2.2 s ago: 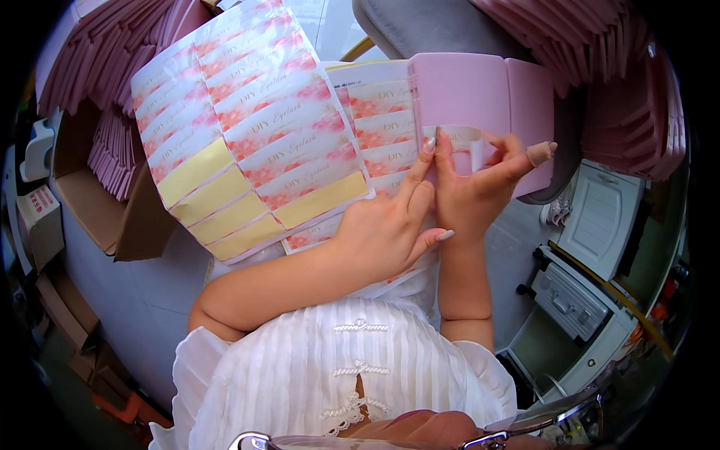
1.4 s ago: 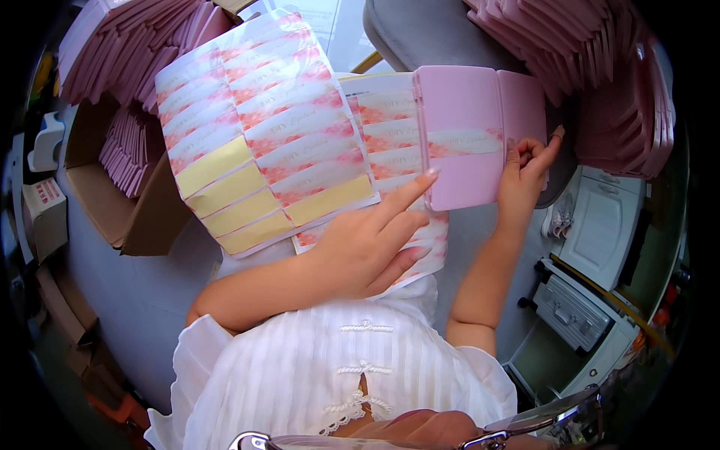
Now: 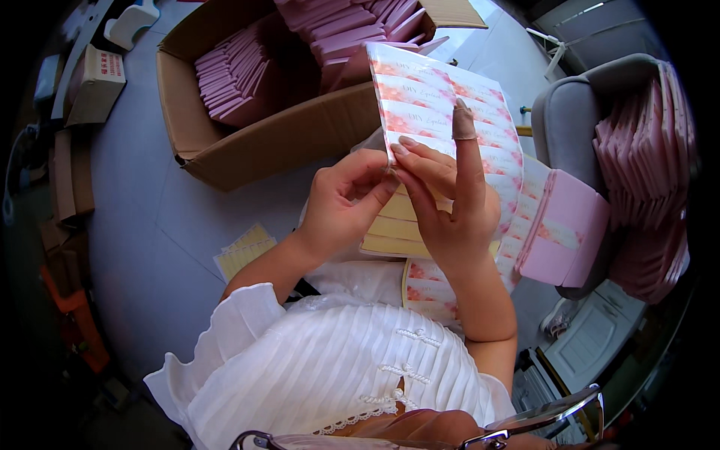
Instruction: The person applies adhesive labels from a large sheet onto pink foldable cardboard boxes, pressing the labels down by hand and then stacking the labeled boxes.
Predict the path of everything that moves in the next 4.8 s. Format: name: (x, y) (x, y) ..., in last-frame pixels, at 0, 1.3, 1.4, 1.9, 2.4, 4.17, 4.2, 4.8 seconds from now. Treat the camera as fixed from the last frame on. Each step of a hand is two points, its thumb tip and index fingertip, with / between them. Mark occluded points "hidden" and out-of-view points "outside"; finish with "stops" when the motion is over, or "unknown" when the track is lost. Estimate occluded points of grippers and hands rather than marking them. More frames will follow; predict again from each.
large floral label sheet with yellow backing: (444, 152) (415, 154) stops
floral adhesive label: (419, 148) (512, 197) (515, 201) (558, 277) (602, 266) (596, 252) stops
left hand: (394, 183)/(396, 166) (427, 247)/(445, 180) (452, 252)/(475, 186) (502, 308)/(539, 273) (528, 287)/(555, 246) (536, 262)/(563, 236) (536, 263)/(564, 236) (540, 267)/(570, 241)
right hand: (402, 166)/(450, 108) (495, 221)/(584, 207) (472, 230)/(569, 211) (555, 282)/(548, 218) (589, 258)/(615, 270) (576, 242)/(607, 258) (577, 242)/(608, 259) (577, 241)/(613, 260)

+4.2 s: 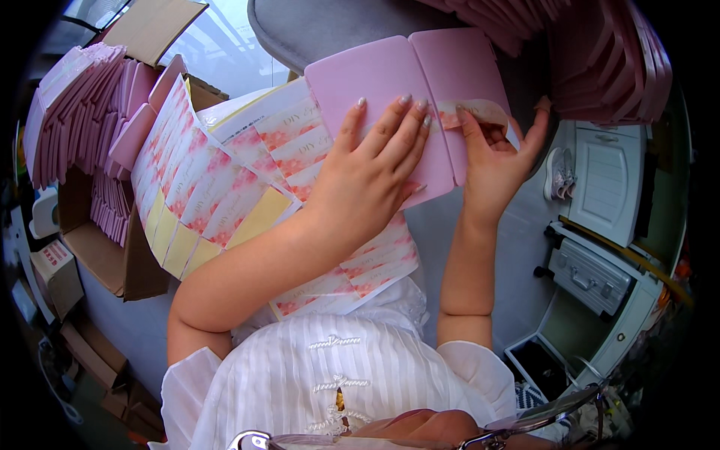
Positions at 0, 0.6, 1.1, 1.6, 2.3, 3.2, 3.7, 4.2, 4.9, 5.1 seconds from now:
pink foldable box: (407, 112) (407, 112) (407, 112) (407, 112) (407, 112) (403, 123) (398, 131) (395, 133) (374, 161) (375, 160)
floral adhesive label: (409, 128) (409, 128) (409, 128) (409, 128) (409, 128) (402, 137) (387, 140) (389, 139) (372, 160) (383, 155)
floral adhesive label: (478, 114) (478, 113) (475, 113) (481, 107) (469, 109) (474, 116) (460, 120) (470, 125) (448, 159) hidden
left hand: (411, 184)/(423, 124) (425, 184)/(441, 123) (426, 175)/(443, 120) (427, 177)/(446, 121) (417, 201)/(422, 144) (131, 241)/(132, 227) (146, 230)/(154, 212) (122, 258)/(111, 236) (313, 123)/(356, 88) (314, 115)/(355, 85)
right hand: (462, 114)/(535, 99) (459, 112)/(542, 97) (461, 117)/(543, 101) (468, 97)/(559, 101) (501, 93)/(537, 74) (484, 165)/(469, 110) (438, 205)/(428, 153) (466, 168)/(448, 132) (427, 233)/(436, 163) (436, 233)/(443, 167)

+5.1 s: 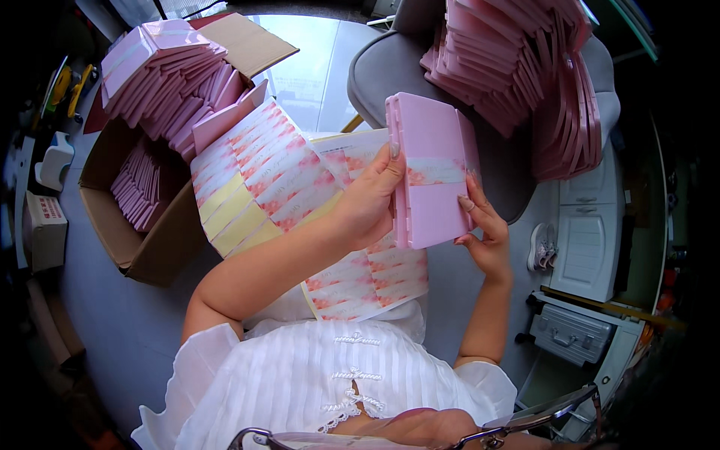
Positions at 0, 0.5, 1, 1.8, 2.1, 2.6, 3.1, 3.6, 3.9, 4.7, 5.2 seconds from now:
large floral label sheet with yellow backing: (257, 183) (257, 183) (257, 183) (257, 183) (266, 186) (247, 192) (248, 196) (254, 191) (266, 176) (258, 194) (258, 194)
pink foldable box: (433, 171) (457, 147) (420, 140) (369, 133) stops
pink foldable box: (396, 180) (283, 122) (439, 157) (422, 150) stops
floral adhesive label: (435, 171) (460, 144) (422, 149) (374, 156) stops
floral adhesive label: hidden hidden hidden (220, 184) (218, 176) (227, 185) (227, 197) (231, 189) (275, 134) (320, 177) (426, 209)
left hand: (398, 146)/(417, 137) (150, 145)/(196, 112) (365, 129)/(391, 127) (180, 225)/(186, 222) (211, 206)/(208, 197) (229, 227)/(230, 215) (228, 225)/(222, 222) (231, 230)/(226, 226) (210, 227)/(209, 224) (222, 225)/(279, 168) (358, 241)/(355, 193)
right hand: (450, 243)/(458, 197) (484, 211)/(481, 187) (518, 219)/(512, 188) (452, 184)/(498, 156) (279, 203)/(282, 134) (207, 220)/(194, 137) (211, 222)/(193, 126) (219, 202)/(231, 96) (272, 118)/(330, 74) (315, 227)/(401, 177) (388, 198)/(449, 166)

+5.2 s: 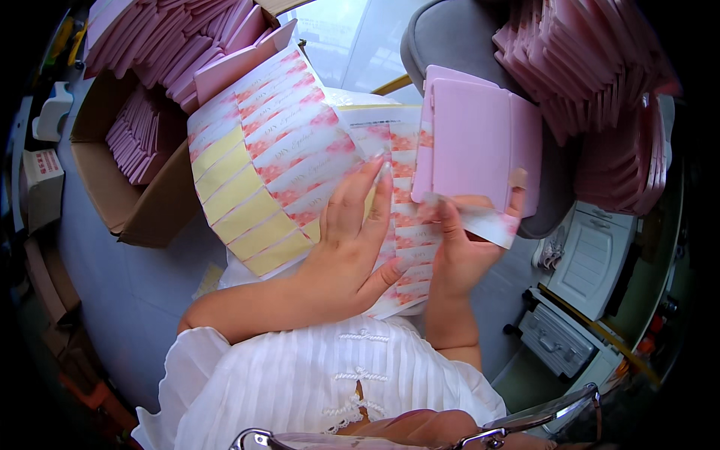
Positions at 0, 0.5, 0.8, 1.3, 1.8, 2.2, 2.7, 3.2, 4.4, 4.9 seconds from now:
large floral label sheet with yellow backing: (268, 163) (268, 163) (268, 163) (268, 163) (268, 163) (268, 163) (268, 163) (268, 163) (268, 163) (283, 165)
floral adhesive label: (475, 217) (502, 177) (481, 161) (477, 161) (472, 159) (462, 159) (459, 154) (478, 158) (473, 165) (473, 165)
left hand: (401, 254)/(404, 191) (422, 256)/(429, 209) (427, 249)/(425, 211) (440, 248)/(426, 215) (439, 245)/(430, 206) (435, 223)/(438, 175) (434, 225)/(438, 173) (460, 225)/(448, 159) (401, 252)/(408, 192) (199, 186)/(200, 178)
right hand: (442, 202)/(512, 175) (476, 164)/(546, 143) (460, 151)/(531, 119) (457, 155)/(526, 122) (457, 153)/(529, 122) (451, 159)/(538, 143) (455, 162)/(540, 151) (516, 155)/(584, 163) (555, 175)/(543, 157) (449, 170)/(496, 126)

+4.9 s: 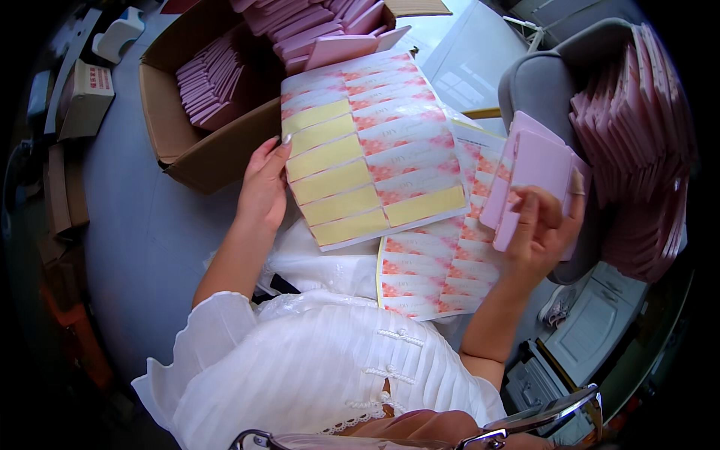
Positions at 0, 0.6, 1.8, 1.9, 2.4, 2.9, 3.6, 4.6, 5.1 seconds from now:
large floral label sheet with yellow backing: (369, 152) (392, 113) (387, 152) (389, 154) (396, 136) (374, 142) stops
floral adhesive label: (315, 99) (326, 89) (377, 148) (379, 147) (467, 85) (464, 167) (549, 254) (561, 218) (558, 216)
left hand: (284, 144)/(281, 137) (319, 163)/(299, 94) (351, 183)/(345, 174) (354, 182)/(347, 170) (303, 140)/(295, 124) (373, 211)/(410, 141) (506, 266)/(534, 208) (512, 248)/(538, 209) (516, 249)/(537, 209)
right hand: (527, 198)/(568, 174) (299, 127)/(295, 17) (364, 179)/(438, 67) (389, 156)/(475, 53) (534, 118)/(561, 94) (460, 203)/(561, 186) (548, 247)/(585, 233) (561, 212)/(597, 219) (558, 211)/(595, 219)

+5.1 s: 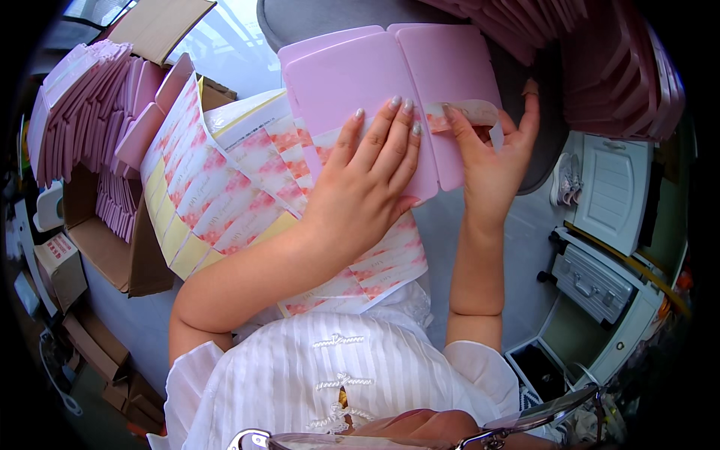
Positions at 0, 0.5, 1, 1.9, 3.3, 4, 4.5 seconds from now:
pink foldable box: (306, 47) (306, 47) (306, 47) (306, 47) (156, 169) (92, 262) (153, 223)
pink foldable box: (393, 112) (393, 112) (393, 112) (393, 112) (166, 133) (88, 260) (151, 220)
floral adhesive label: (464, 115) (462, 115) (455, 128) (460, 110) hidden hidden hidden
left hand: (415, 199)/(411, 134) (415, 199)/(415, 130) (425, 192)/(428, 128) (423, 182)/(437, 128) (140, 265)/(98, 162) (101, 297)/(66, 276) (148, 243)/(149, 233)
right hand: (450, 113)/(522, 87) (448, 113)/(523, 88) (442, 114)/(527, 89) (497, 97)/(541, 80) (339, 281)/(303, 228) (83, 241)/(76, 243) (93, 161)/(78, 161)

